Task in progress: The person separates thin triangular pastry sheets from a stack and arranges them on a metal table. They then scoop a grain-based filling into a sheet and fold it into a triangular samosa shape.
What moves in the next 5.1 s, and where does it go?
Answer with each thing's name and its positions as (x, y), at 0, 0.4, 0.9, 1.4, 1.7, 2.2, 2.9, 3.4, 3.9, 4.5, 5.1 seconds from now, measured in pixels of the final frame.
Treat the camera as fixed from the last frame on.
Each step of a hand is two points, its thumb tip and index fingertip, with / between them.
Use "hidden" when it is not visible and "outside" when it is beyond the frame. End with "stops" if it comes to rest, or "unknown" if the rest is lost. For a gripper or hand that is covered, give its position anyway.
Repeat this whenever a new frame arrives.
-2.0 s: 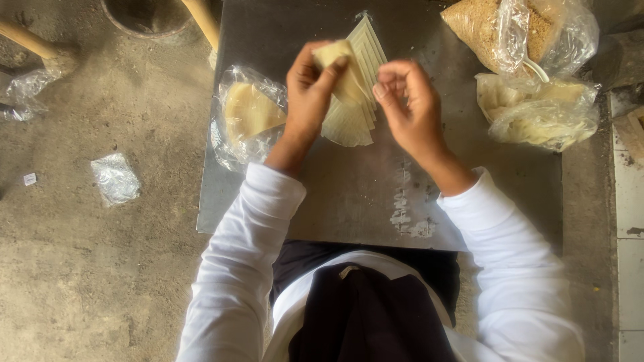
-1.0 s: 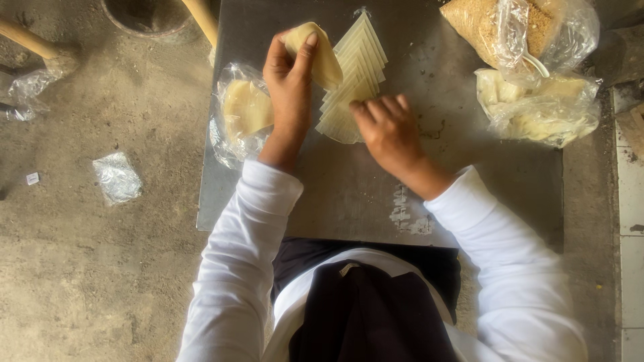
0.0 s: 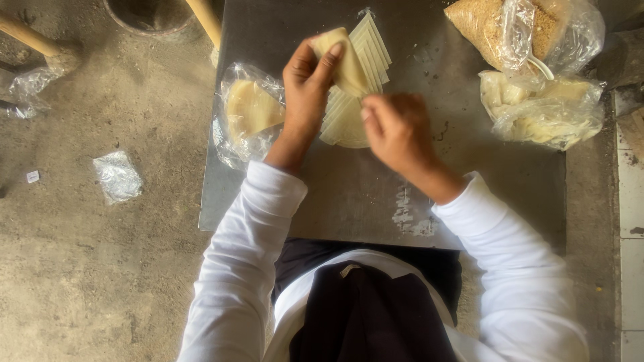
stack of triangular pastry sheets: (344, 60) (369, 76) (363, 83) (324, 93) (303, 125) (309, 134) (305, 132) (330, 143) (332, 151) (312, 138) (313, 139)
thin triangular pastry sheet: hidden hidden (386, 82) (450, 65) (360, 133) (364, 142) (366, 152) (371, 183) stops
thin triangular pastry sheet: hidden hidden hidden hidden hidden hidden hidden hidden (363, 145) (420, 115) (423, 124)
left hand: (336, 49)/(339, 42) (362, 72)/(369, 53) (369, 78)/(369, 65) (315, 86)/(313, 71) (292, 117)/(289, 105) (299, 127)/(297, 112) (296, 125)/(293, 112) (324, 134)/(320, 120) (335, 139)/(336, 133) (308, 125)/(310, 117) (308, 126)/(310, 118)
right hand: (363, 109)/(366, 106) (371, 95)/(388, 70) (373, 98)/(383, 84) (450, 50)/(451, 52) (365, 117)/(366, 112) (351, 156)/(349, 146) (348, 161)/(343, 151) (349, 150)/(353, 139) (355, 139)/(350, 138) (428, 83)/(429, 81) (430, 103)/(436, 88)

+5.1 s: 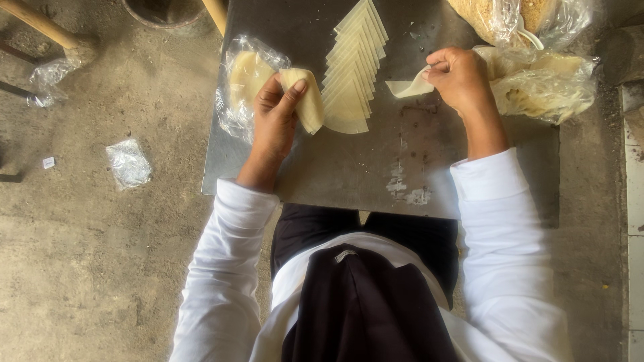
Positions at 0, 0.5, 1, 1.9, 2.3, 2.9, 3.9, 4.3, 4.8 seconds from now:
stack of triangular pastry sheets: (305, 98) (303, 94) (301, 92) (318, 92) (328, 92) (328, 93) (329, 88) (331, 90) (335, 93)
thin triangular pastry sheet: (412, 85) (350, 103) (345, 101) (341, 121) stops
left hand: (300, 83)/(302, 78) (297, 79)/(298, 75) (292, 79)/(293, 72) (307, 85)/(312, 73) (326, 99)/(328, 82) (325, 97)/(326, 91) (331, 105)/(327, 93) (332, 107)/(327, 100) (331, 106)/(329, 101)
right hand: (421, 69)/(426, 54) (367, 71)/(362, 62) (335, 128)/(328, 114) (349, 109)/(352, 95) (334, 114)/(342, 90) (336, 111)/(343, 96) (337, 110)/(344, 96) (341, 107)/(346, 98) (342, 111)/(349, 110)

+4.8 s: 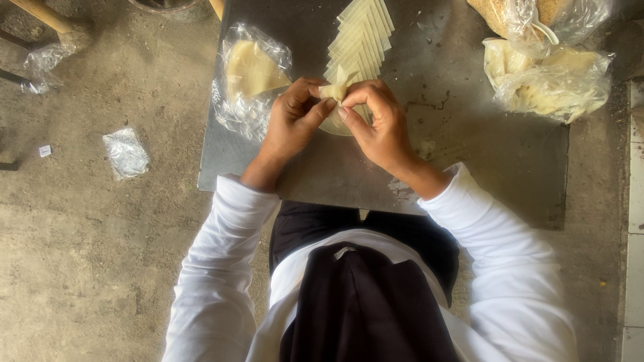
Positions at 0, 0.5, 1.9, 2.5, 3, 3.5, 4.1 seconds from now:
stack of triangular pastry sheets: (334, 89) (335, 91) (332, 95) (325, 102) (308, 99) (295, 90) (296, 88)
thin triangular pastry sheet: hidden hidden (346, 94) (347, 92) (406, 62) (346, 113) (345, 115)
left hand: (330, 103)/(328, 98) (334, 107)/(329, 98) (331, 108)/(327, 99) (318, 102)/(320, 95) (290, 96)/(294, 82) (279, 89)/(281, 68) (281, 87)/(283, 67)
right hand: (341, 108)/(348, 108) (343, 105)/(349, 106) (340, 108)/(345, 99) (347, 98)/(348, 98) (419, 56)/(419, 56) (360, 100)/(357, 93) (338, 141)/(335, 129)

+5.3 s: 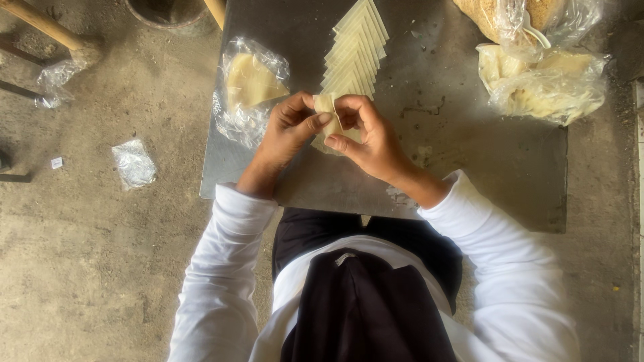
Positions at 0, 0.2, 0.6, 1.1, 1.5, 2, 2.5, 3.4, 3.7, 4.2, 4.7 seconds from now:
stack of triangular pastry sheets: (327, 113) (330, 118) (309, 98) (301, 92) (301, 91) (315, 93) (330, 114) (297, 106) (299, 99) (286, 100) (288, 98)
thin triangular pastry sheet: hidden (345, 106) (378, 87) (338, 128) (335, 127) (335, 141) (335, 141) (335, 141) (335, 141) hidden hidden
thin triangular pastry sheet: hidden hidden hidden hidden hidden hidden hidden (349, 118) (366, 89) (337, 134) (335, 138)
left hand: (324, 116)/(322, 111) (324, 116)/(325, 113) (294, 91)/(295, 91) (283, 82)/(287, 85) (284, 80)/(288, 83) (295, 87)/(302, 83) (328, 114)/(324, 110) (284, 84)/(282, 85) (273, 79)/(273, 88) stops
right hand: (329, 138)/(335, 108) (338, 124)/(339, 110) (382, 84)/(382, 84) (338, 143)/(339, 134) (334, 151)/(334, 142) (337, 135)/(342, 130) (334, 132)/(338, 115) (362, 115)/(359, 115) (391, 84)/(387, 83) (356, 115)/(354, 110) (334, 159)/(334, 153)

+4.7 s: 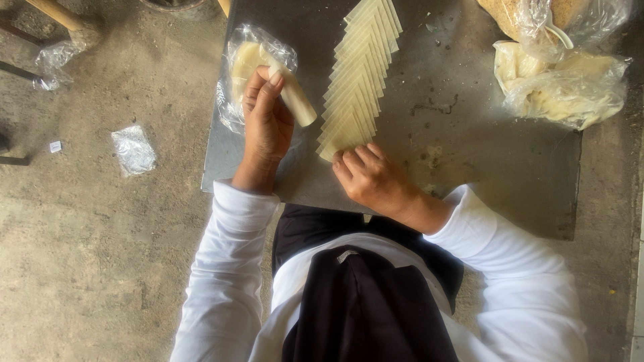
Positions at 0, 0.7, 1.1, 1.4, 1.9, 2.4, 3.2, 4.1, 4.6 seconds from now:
stack of triangular pastry sheets: (295, 97) (318, 101) (351, 126) (350, 132) (348, 129) (368, 109) (344, 146) (347, 146) (345, 158)
thin triangular pastry sheet: (343, 141) (341, 156) (341, 156) (341, 156) (341, 156) (341, 156) hidden hidden hidden
left hand: (277, 76)/(278, 83) (303, 89)/(308, 92) (338, 125)/(352, 110) (321, 109)/(339, 104) (348, 133)/(354, 99) (330, 102)/(331, 84) (324, 93)/(323, 86) (352, 117)/(349, 107) (332, 129)/(331, 105)
right hand: (340, 161)/(340, 155) (342, 155)/(350, 133) (342, 134)/(356, 99) (353, 129)/(361, 98) (361, 121)/(365, 94) (384, 97)/(394, 72) (332, 173)/(324, 160) (328, 186)/(320, 165) (507, 117)/(498, 103)

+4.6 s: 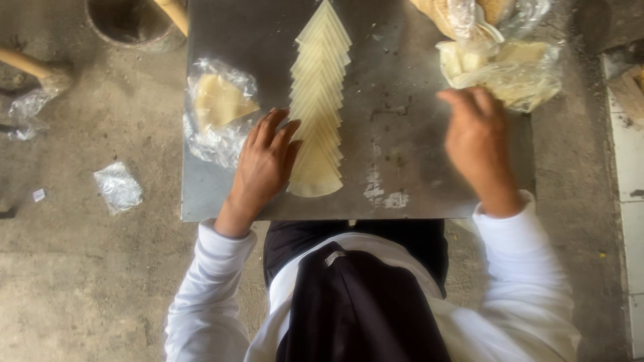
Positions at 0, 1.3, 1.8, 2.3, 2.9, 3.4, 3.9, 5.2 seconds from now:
left hand: (299, 143)/(294, 120) (315, 148)/(301, 114) (314, 147)/(301, 113) (312, 145)/(301, 112) (298, 142)/(293, 112) (294, 142)/(293, 112) (293, 143)/(295, 112) (296, 108)/(296, 77)
right hand: (455, 110)/(445, 98) (496, 101)/(480, 87) (491, 102)/(478, 83) (510, 96)/(496, 92) (343, 153)/(320, 142) (333, 147)/(321, 134) (346, 127)/(325, 119) (342, 116)/(317, 112)

